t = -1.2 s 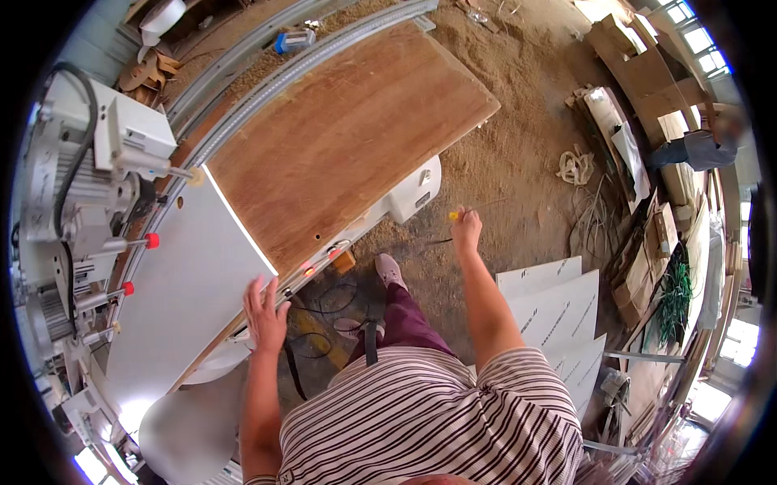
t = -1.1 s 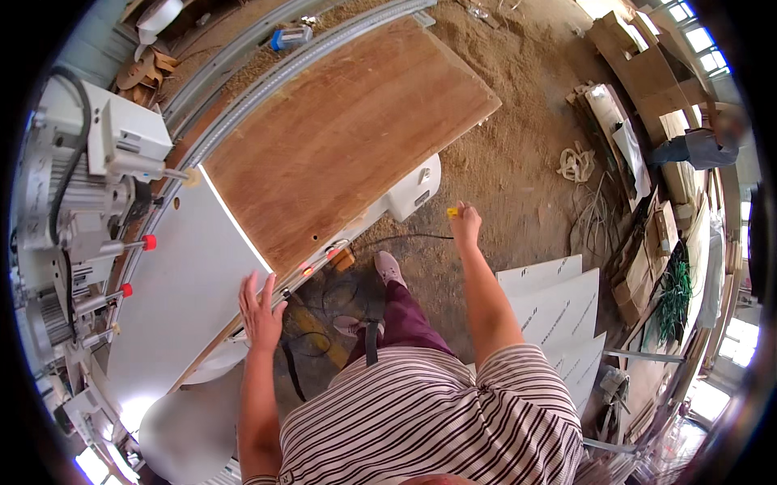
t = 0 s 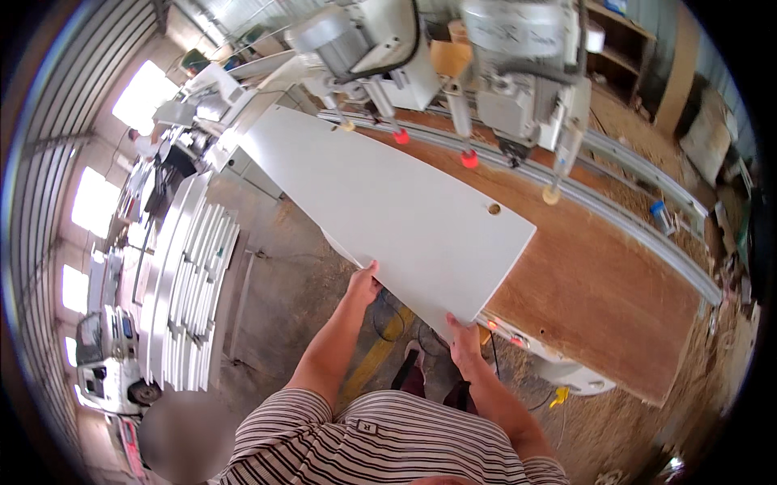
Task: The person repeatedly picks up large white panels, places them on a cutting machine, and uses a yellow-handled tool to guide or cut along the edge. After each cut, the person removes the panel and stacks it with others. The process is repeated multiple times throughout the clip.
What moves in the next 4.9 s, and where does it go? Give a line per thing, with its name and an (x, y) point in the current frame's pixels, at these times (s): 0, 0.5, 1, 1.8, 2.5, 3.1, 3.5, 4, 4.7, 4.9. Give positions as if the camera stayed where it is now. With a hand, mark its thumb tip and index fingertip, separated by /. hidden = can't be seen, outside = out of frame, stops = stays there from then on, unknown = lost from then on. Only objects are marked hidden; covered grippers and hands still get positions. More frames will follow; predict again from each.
large white panel with round holes: (352, 188) (371, 223) (427, 280) (431, 293) (420, 318) (393, 315) (307, 317) (223, 309) (191, 287) (186, 290)
left hand: (375, 264)/(369, 268) (444, 334)/(459, 337) (368, 281)/(380, 286) (360, 299)/(369, 299) (347, 325)/(355, 320) (308, 321)/(332, 320) (243, 343)/(265, 328) (203, 353)/(215, 340) (184, 339)/(187, 329) (179, 342)/(181, 332)
right hand: (451, 322)/(454, 311) (548, 383)/(551, 383) (615, 349)/(631, 343) (531, 265)/(545, 278) (498, 290)/(509, 289) (446, 259)/(462, 273) (345, 239)/(378, 239) (203, 241)/(225, 236) (171, 246)/(183, 242) (168, 254)/(179, 249)

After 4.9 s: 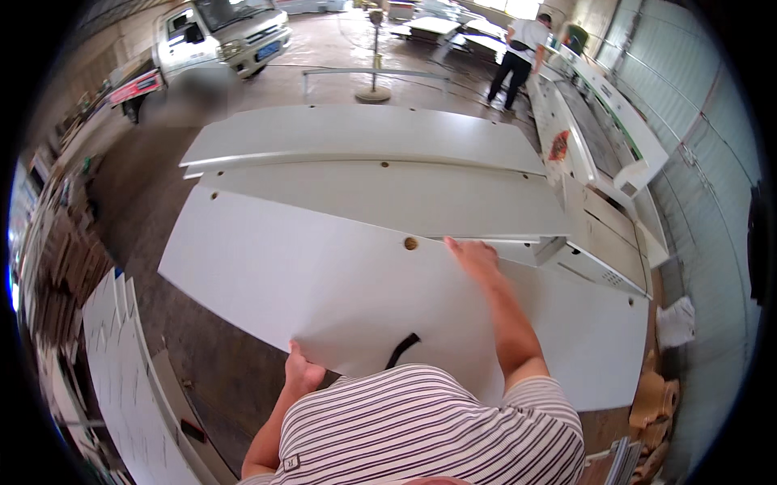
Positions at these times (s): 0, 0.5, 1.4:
large white panel with round holes: (395, 309) (361, 236) (359, 212)
left hand: (293, 341)/(310, 330) (292, 271)/(305, 270) (331, 259)/(334, 263)
right hand: (449, 241)/(462, 253) (393, 180)/(404, 189) (393, 201)/(397, 183)

